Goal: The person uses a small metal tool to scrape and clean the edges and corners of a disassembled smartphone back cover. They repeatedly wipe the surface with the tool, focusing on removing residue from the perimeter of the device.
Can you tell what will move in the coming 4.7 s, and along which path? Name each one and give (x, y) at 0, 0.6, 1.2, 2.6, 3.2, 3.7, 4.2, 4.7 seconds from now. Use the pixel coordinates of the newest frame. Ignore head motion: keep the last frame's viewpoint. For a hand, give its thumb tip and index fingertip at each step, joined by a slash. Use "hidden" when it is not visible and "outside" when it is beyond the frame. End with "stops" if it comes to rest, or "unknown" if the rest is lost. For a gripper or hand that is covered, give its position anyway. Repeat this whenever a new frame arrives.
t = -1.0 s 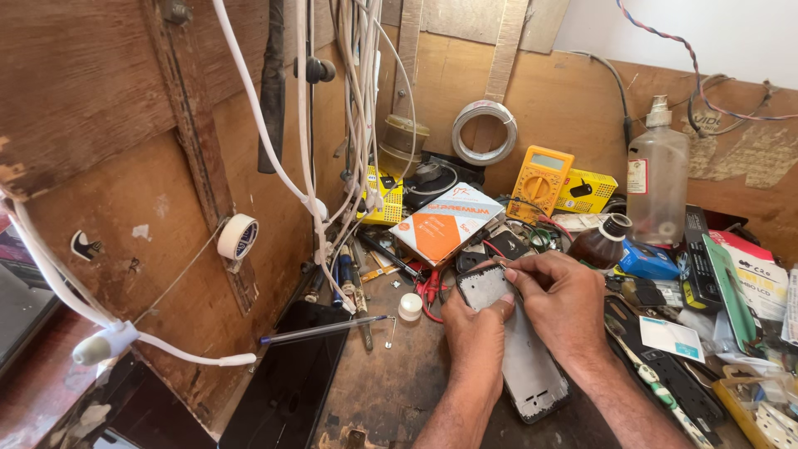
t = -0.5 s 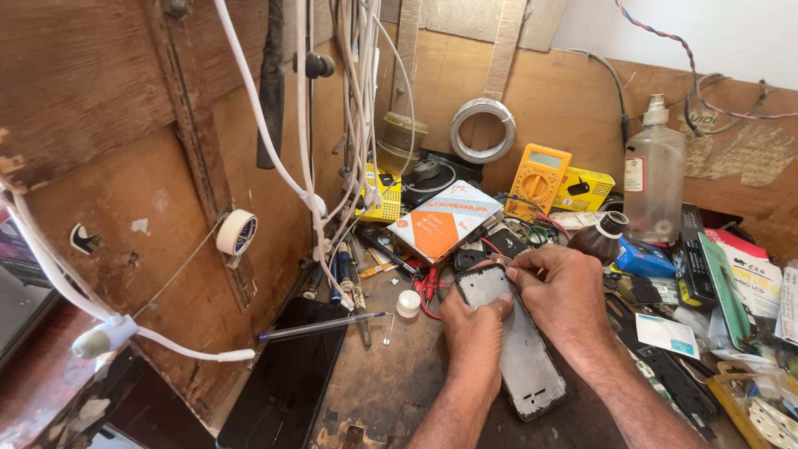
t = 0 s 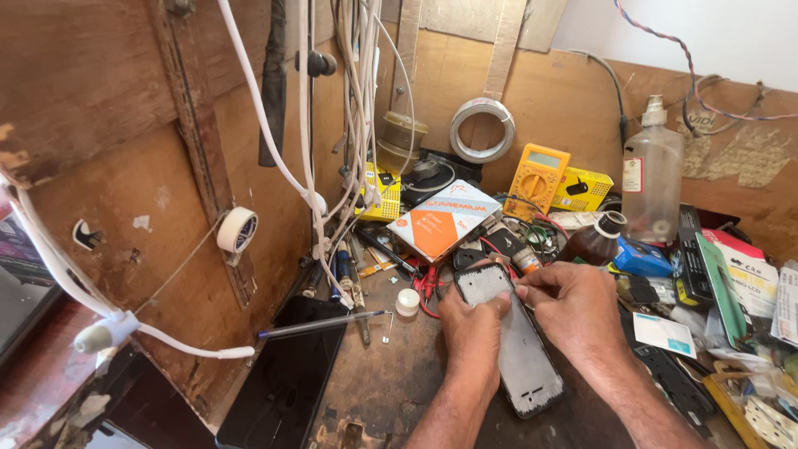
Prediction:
small thin metal scraping tool: (514, 284) (544, 343) (567, 388) (565, 368) (564, 362) (565, 361) (568, 352) (565, 362)
left hand: (506, 299)/(497, 263) (504, 298)/(496, 266) (504, 299)/(498, 266) (498, 283)/(476, 250) (492, 285)/(468, 259) stops
right hand: (519, 288)/(522, 278) (551, 348)/(555, 342) (572, 396)/(577, 385) (573, 377)/(578, 375) (566, 369)/(573, 367) (571, 369)/(575, 364) (577, 362)/(579, 357) (569, 369)/(576, 367)

